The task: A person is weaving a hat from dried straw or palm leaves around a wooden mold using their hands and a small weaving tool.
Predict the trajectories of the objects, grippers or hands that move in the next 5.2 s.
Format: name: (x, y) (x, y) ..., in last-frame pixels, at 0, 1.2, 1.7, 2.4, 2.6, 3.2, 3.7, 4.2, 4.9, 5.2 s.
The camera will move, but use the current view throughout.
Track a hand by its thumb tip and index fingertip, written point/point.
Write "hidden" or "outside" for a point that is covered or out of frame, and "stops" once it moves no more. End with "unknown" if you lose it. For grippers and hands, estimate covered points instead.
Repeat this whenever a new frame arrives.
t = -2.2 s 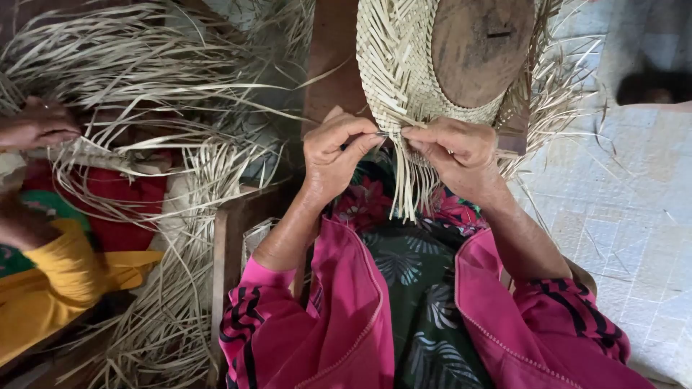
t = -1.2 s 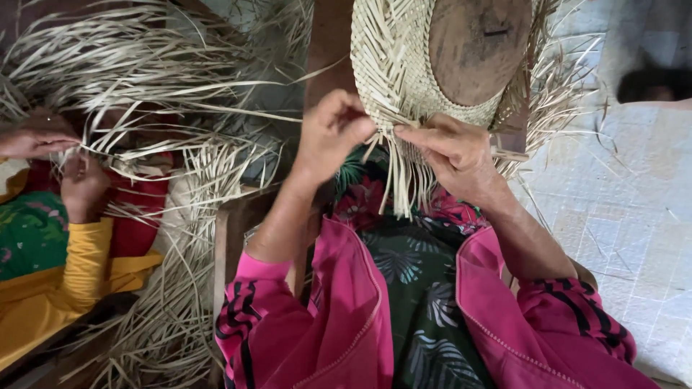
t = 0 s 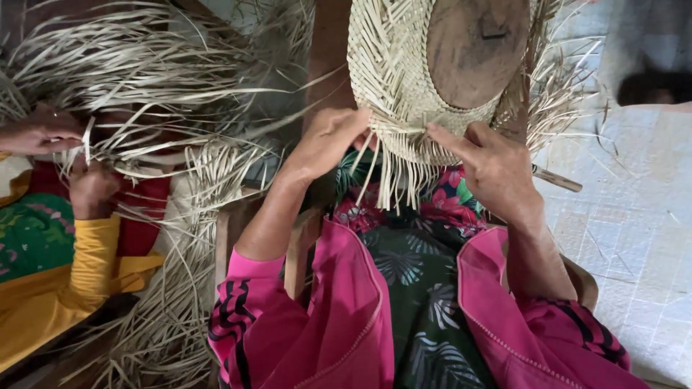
small weaving tool: (541, 174) (508, 170) (503, 170) (498, 163) (497, 159) stops
left hand: (375, 114)/(375, 143) (374, 124)/(370, 132) (369, 122)/(368, 150) (372, 137)/(372, 148) (372, 136)/(373, 148) (372, 139)/(374, 147) (379, 157)/(372, 171) (374, 232)/(362, 241) (374, 177)/(376, 179) (379, 146)/(371, 146)
right hand: (471, 146)/(431, 131) (432, 148)/(397, 135) (418, 153)/(402, 146) (418, 146)/(398, 139) (416, 145)/(399, 140) (407, 148)/(399, 142) (401, 143)/(397, 137) stops

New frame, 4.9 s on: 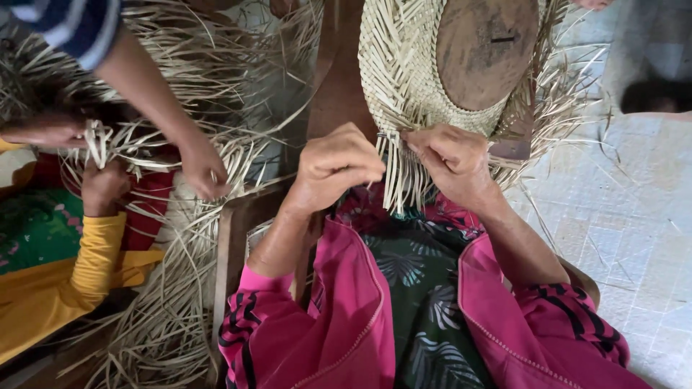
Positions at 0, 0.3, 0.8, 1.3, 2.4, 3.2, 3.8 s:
woven straw hat on wooden mold: (450, 63) (450, 63) (452, 65) (451, 66) (449, 65) (450, 65) (436, 25)
small weaving tool: (498, 161) (499, 162) (500, 161) (499, 162) (507, 170) (528, 179) (495, 181)
left hand: (381, 174)/(383, 177) (386, 145)/(378, 145) (386, 143)/(381, 138) (392, 137)/(392, 127) (389, 130)/(371, 157) (386, 126)/(378, 132) (355, 132)/(352, 129)
right hand: (411, 142)/(405, 139) (408, 141)/(403, 137) (409, 145)/(406, 140) (409, 145)/(403, 138) (430, 145)/(394, 135) (456, 153)/(424, 140) (420, 156)/(403, 135)

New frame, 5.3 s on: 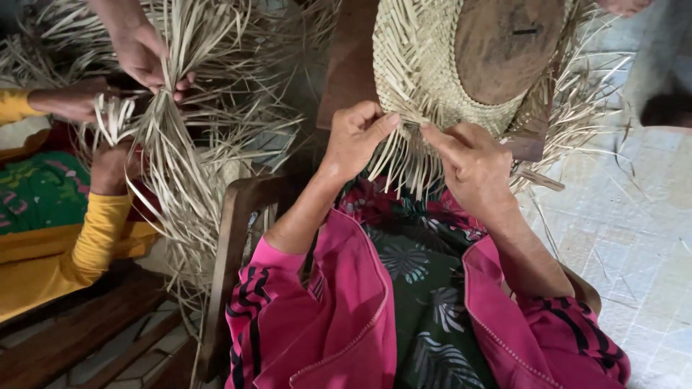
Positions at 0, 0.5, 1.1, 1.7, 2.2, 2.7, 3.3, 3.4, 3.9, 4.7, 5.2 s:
woven straw hat on wooden mold: (472, 56) (471, 52) (468, 51) (473, 53) (475, 55) (470, 56) (469, 25) (463, 22) (461, 17) (465, 51) (468, 56)
small weaving tool: (528, 174) (514, 163) (509, 164) (519, 173) (527, 151) (516, 160) (526, 156) (521, 157) (518, 156) (514, 156) (511, 159)
left hand: (392, 118)/(385, 130) (403, 119)/(400, 115) (393, 111)/(393, 120) (390, 111)/(391, 130) (389, 123)/(391, 130) (382, 126)/(386, 109) (384, 135)/(374, 137) (379, 131)/(370, 131) (373, 134)/(363, 127) (391, 133)/(385, 124) (395, 133)/(387, 125)
right hand: (449, 144)/(426, 130) (434, 136)/(422, 130) (432, 135)/(417, 130) (437, 140)/(414, 129) (447, 131)/(415, 126) (420, 135)/(413, 130) (425, 131)/(414, 122) (423, 131)/(415, 121) (425, 132)/(415, 120) (424, 135)/(413, 127) (424, 136)/(415, 128)

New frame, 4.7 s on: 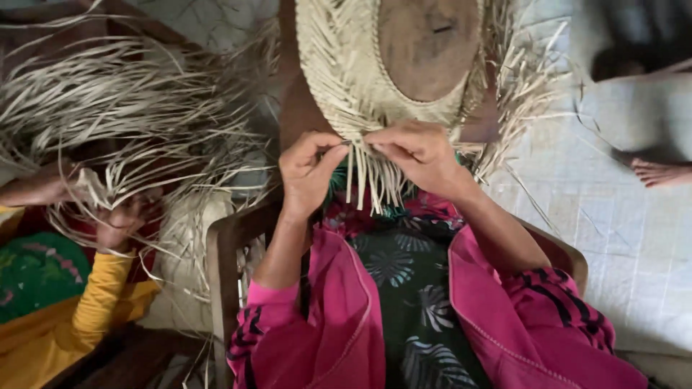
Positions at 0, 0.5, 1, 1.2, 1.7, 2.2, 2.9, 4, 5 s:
woven straw hat on wooden mold: (395, 59) (398, 63) (398, 66) (399, 68) (398, 70) (383, 62) (377, 38) (354, 34) (355, 26)
small weaving tool: (463, 147) (461, 150) (463, 153) (468, 156) (504, 169) (522, 137) hidden hidden hidden
bunch of dried straw strips: hidden hidden hidden hidden hidden hidden hidden (518, 135) (556, 108)
left hand: (347, 148)/(339, 141) (351, 148)/(341, 142) (354, 150)/(345, 138) (335, 138)/(324, 128) (351, 134)/(337, 158) (343, 133)/(338, 153) (348, 135)/(310, 163) (331, 143)/(325, 154) (327, 142)/(323, 153)
right hand: (376, 145)/(363, 139) (377, 145)/(365, 140) (385, 145)/(368, 142) (394, 146)/(365, 141) (434, 145)/(393, 125) (485, 129)/(489, 96) (528, 169)/(538, 182) (482, 200)/(480, 191) (550, 148)/(565, 127)

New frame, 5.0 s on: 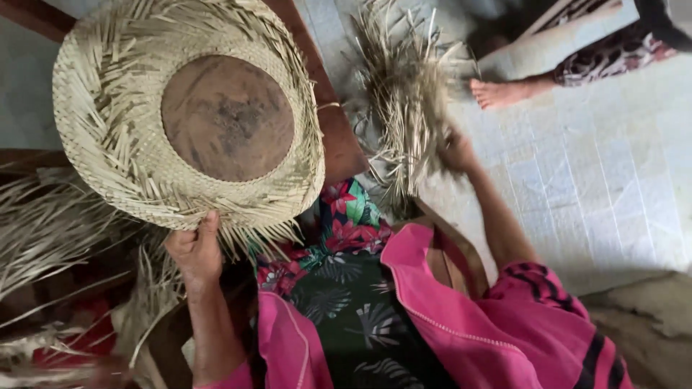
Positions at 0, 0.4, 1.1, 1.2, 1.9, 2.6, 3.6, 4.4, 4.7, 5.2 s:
woven straw hat on wooden mold: (195, 117) (194, 109) (207, 96) (208, 94) (205, 107) (218, 155) (211, 156) (210, 157) (210, 155) (216, 153)
small weaving tool: hidden (467, 145) (463, 150) (470, 123) (394, 163) (307, 208) (308, 213) (292, 212) (299, 218) (302, 215)
bunch of dried straw strips: (427, 108) (446, 75) (474, 75) (489, 56) (386, 101) hidden hidden hidden hidden hidden
left hand: (211, 223)/(211, 234) (210, 213)/(186, 244) (220, 210)/(213, 203) (220, 207)/(214, 201) (219, 210)/(219, 226) (213, 218)/(211, 217) (207, 221)/(199, 222) (200, 232)/(198, 230) (198, 230)/(197, 229) (210, 233)/(203, 226)
right hand: (436, 145)/(442, 121) (455, 110)/(458, 88) (446, 146)/(431, 118) (437, 144)/(422, 118) (403, 140)/(420, 134) (247, 221)/(223, 226) (249, 224)/(220, 229) (242, 221)/(219, 228) (240, 222)/(217, 233) (246, 220)/(226, 229)

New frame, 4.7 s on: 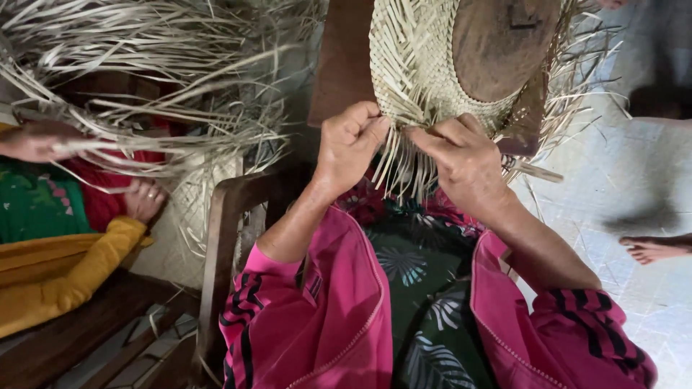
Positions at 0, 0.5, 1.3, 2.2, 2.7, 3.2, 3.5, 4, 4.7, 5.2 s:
woven straw hat on wooden mold: (470, 50) (470, 51) (467, 52) (467, 53) (468, 53) (470, 55) (466, 55) (465, 56) (457, 65) (453, 62)
small weaving tool: (523, 168) (514, 165) (509, 161) (511, 161) (512, 160) (516, 157) (517, 158) (521, 154) (551, 165) (523, 157)
left hand: (383, 121)/(382, 119) (387, 131)/(389, 120) (391, 137)/(397, 135) (394, 151)/(389, 150) (395, 138)/(388, 129) (401, 136)/(386, 112) (411, 150)/(409, 137) (413, 126)/(393, 153) (392, 115)/(380, 147) (386, 124)/(387, 123)
right hand: (438, 137)/(411, 134) (433, 138)/(414, 136) (418, 138)/(413, 134) (418, 139)/(416, 132) (420, 136)/(414, 130) (420, 139)/(418, 134) (423, 138)/(419, 135) (427, 133)/(414, 129) (476, 132)/(443, 124) (434, 131)/(416, 127)

